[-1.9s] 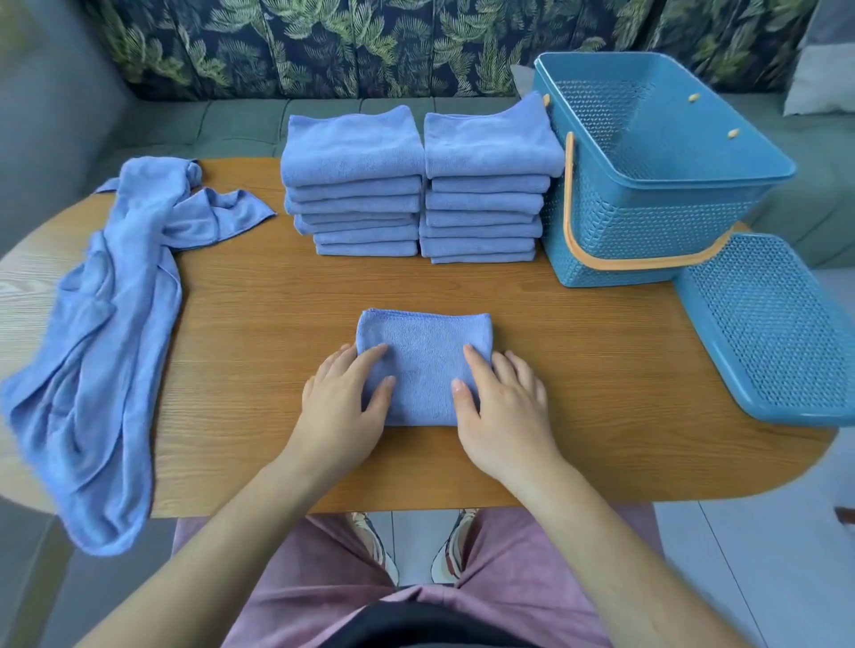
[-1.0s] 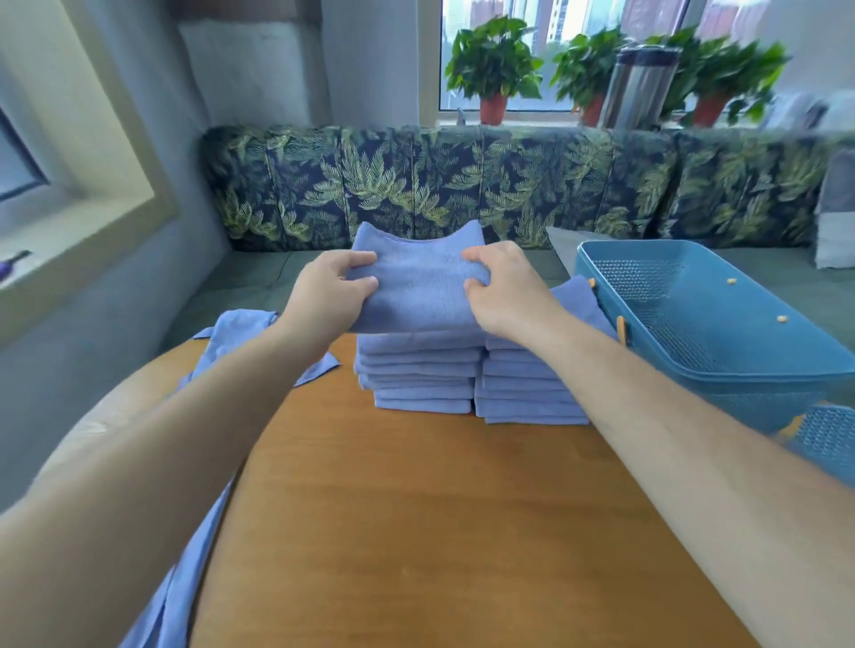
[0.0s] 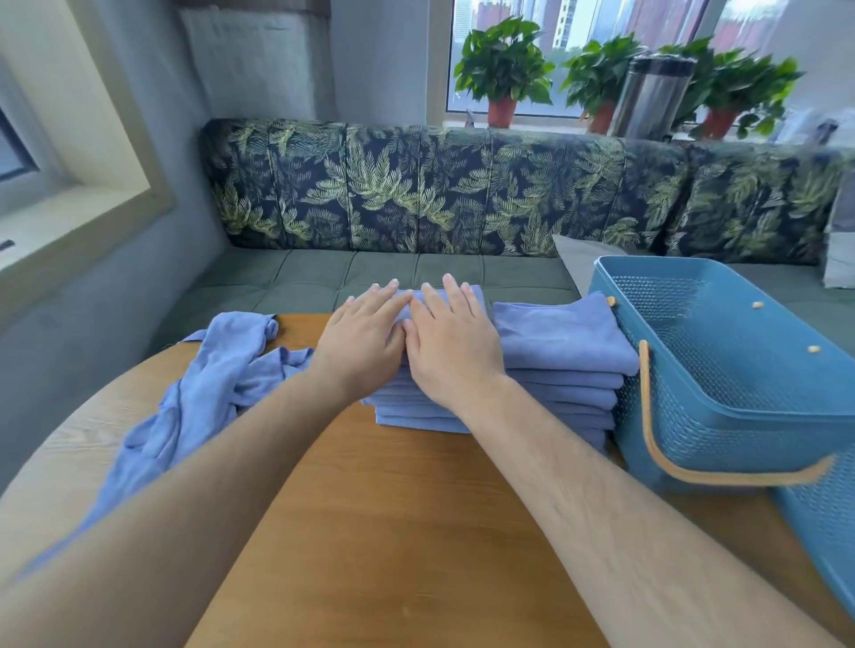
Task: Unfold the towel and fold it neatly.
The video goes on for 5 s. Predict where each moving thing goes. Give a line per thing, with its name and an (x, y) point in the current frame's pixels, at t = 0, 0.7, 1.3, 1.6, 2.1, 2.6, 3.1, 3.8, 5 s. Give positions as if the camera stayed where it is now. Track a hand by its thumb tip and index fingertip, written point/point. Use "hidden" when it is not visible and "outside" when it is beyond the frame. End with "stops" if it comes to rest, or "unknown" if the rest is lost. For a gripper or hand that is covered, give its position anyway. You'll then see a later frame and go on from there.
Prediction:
blue towel: (187, 398) (135, 504) (72, 531) (50, 555) (132, 517) (189, 512) (173, 507) outside outside
left hand: (398, 320)/(406, 294) (167, 500)/(161, 487) (150, 547)/(155, 550) (165, 584)/(173, 587) (215, 424)/(216, 450) (223, 443)/(227, 454) (192, 343)/(208, 358) (271, 452)/(291, 464) (290, 300)/(306, 251)
right hand: (414, 322)/(423, 303) (205, 477)/(210, 452) (204, 445)/(211, 457) (182, 441)/(203, 458) (230, 432)/(231, 433) (277, 402)/(272, 427) (294, 331)/(300, 359) (355, 410)/(364, 441) (760, 322)/(724, 294)

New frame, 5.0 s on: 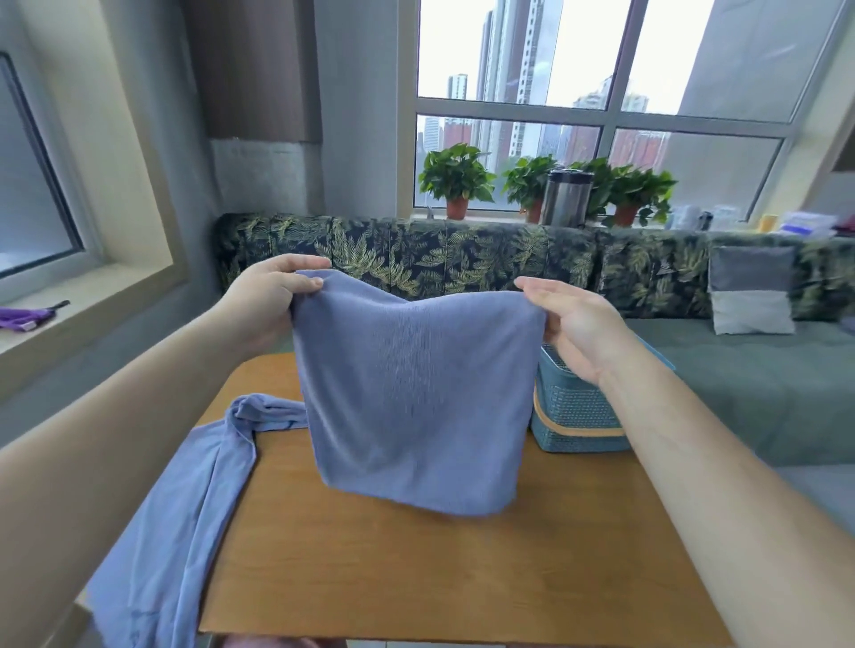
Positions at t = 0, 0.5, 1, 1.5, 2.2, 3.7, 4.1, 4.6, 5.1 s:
blue towel: (417, 394) (410, 379) (426, 431) (438, 347) (431, 499) (431, 557) (431, 560) (432, 547) (432, 546)
left hand: (321, 289)/(329, 267) (318, 273)/(316, 261) (321, 299)/(322, 287) (330, 282)/(327, 278) (340, 560)/(337, 556) (414, 516)/(413, 488) (366, 466)/(361, 459) (356, 460)/(356, 457) (355, 452)/(356, 450)
right hand: (526, 292)/(516, 284) (525, 297)/(521, 285) (554, 315)/(551, 301) (555, 293)/(548, 291) (537, 589)/(532, 582) (462, 518)/(459, 496) (493, 474)/(491, 467) (499, 461)/(500, 456) (504, 468)/(498, 460)

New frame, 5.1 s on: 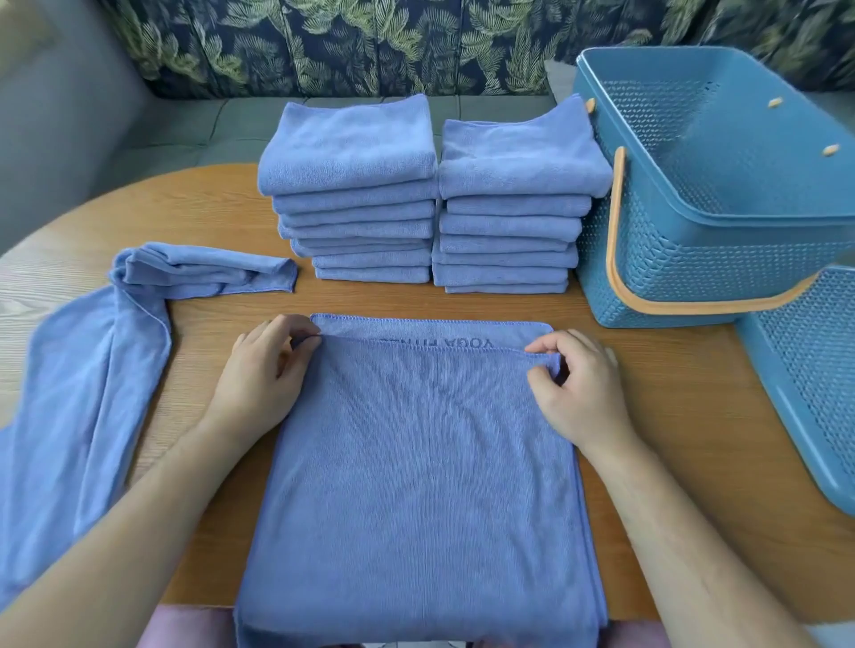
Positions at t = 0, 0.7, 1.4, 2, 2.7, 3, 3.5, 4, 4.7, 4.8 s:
blue towel: (427, 474) (426, 481) (424, 482) (424, 480) (421, 461) (429, 318) (417, 421) (407, 511) (411, 414) (410, 413)
left hand: (312, 341)/(315, 337) (308, 338)/(314, 333) (302, 338)/(304, 335) (302, 331)/(302, 324) (246, 273)/(261, 266) (114, 61)/(145, 83) (152, 378)/(158, 400) (226, 451)/(229, 467) (299, 346)/(291, 335) (360, 369)/(364, 343)
right hand: (539, 366)/(530, 353) (536, 351)/(535, 343) (537, 343)/(534, 340) (539, 343)/(548, 339) (584, 283)/(583, 282) (736, 73)/(737, 77) (659, 472)/(655, 467) (585, 486)/(583, 489) (527, 353)/(535, 338) (473, 377)/(469, 345)

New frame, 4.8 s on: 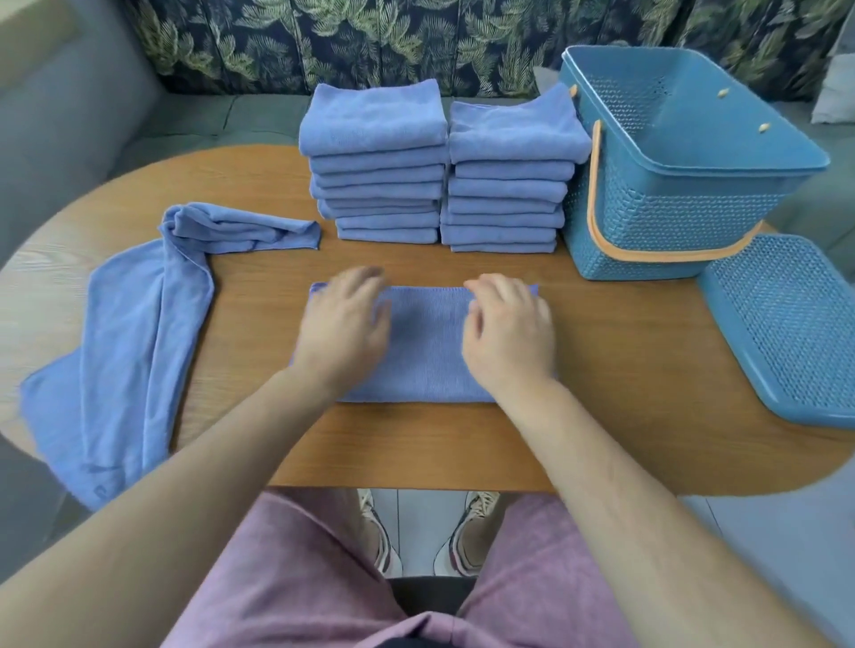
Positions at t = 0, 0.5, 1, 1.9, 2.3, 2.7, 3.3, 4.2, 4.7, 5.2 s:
blue towel: (423, 343) (423, 347) (429, 352) (438, 379) (445, 433) (441, 425) (429, 374) (441, 377) (515, 81) (508, 109)
left hand: (382, 304)/(384, 287) (357, 316)/(356, 288) (401, 342)/(411, 322) (433, 499)/(437, 429) (367, 529)/(410, 500) (386, 404)/(361, 354) (422, 353)/(409, 316) (392, 377)/(402, 346) (464, 68)/(471, 41) (508, 118)/(486, 135)
right hand: (477, 309)/(473, 286) (484, 329)/(498, 298) (427, 362)/(442, 341) (458, 497)/(463, 427) (526, 528)/(486, 480) (509, 405)/(519, 376) (445, 355)/(450, 307) (478, 389)/(472, 353) (573, 79)/(571, 37) (513, 140)/(514, 125)

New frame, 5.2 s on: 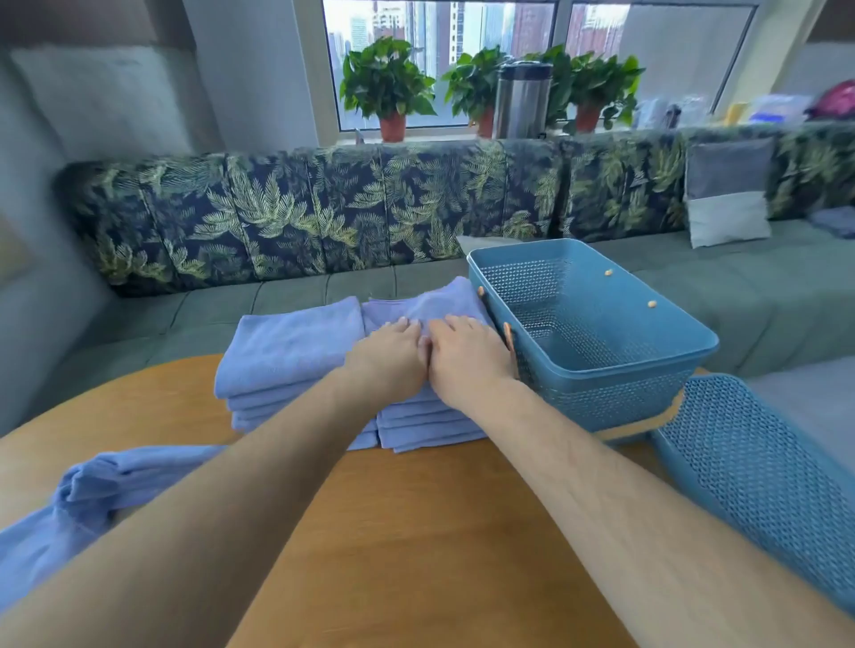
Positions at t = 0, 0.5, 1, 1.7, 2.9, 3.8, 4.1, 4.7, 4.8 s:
blue towel: (60, 514) (60, 514) (60, 514) outside outside outside outside outside (331, 647)
left hand: (424, 333)/(410, 336) (360, 378)/(370, 358) (47, 616)/(68, 570) outside outside outside unknown
right hand: (434, 345)/(434, 328) (390, 390)/(379, 349) (148, 579)/(118, 541) (143, 646)/outside (431, 400)/(434, 402) (522, 365)/(525, 358) (623, 506)/(597, 426) (546, 430)/(539, 442) (535, 373)/(531, 384)

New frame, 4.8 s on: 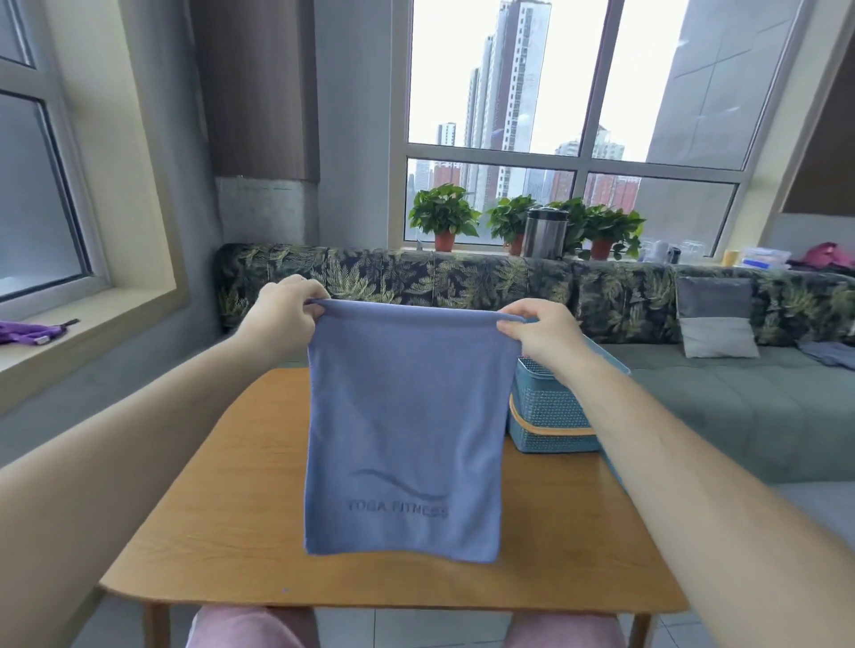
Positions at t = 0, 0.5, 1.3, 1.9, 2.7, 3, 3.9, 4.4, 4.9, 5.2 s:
blue towel: (407, 428) (412, 448) (410, 499) (411, 509) (416, 530) (414, 525) (417, 535) (419, 533) (419, 538) (418, 541)
left hand: (310, 308)/(325, 310) (329, 466)/(339, 457) (323, 553)/(329, 560) (398, 552)/(391, 510) (379, 487)/(385, 475) (362, 494)/(354, 489) (355, 470)/(353, 460) (347, 474)/(350, 468) (351, 467)/(350, 465) (352, 470)/(351, 473)
right hand: (500, 323)/(497, 325) (495, 478)/(491, 467) (492, 562)/(486, 565) (428, 555)/(438, 512) (469, 488)/(471, 482) (482, 495)/(483, 491) (487, 473)/(490, 474) stops

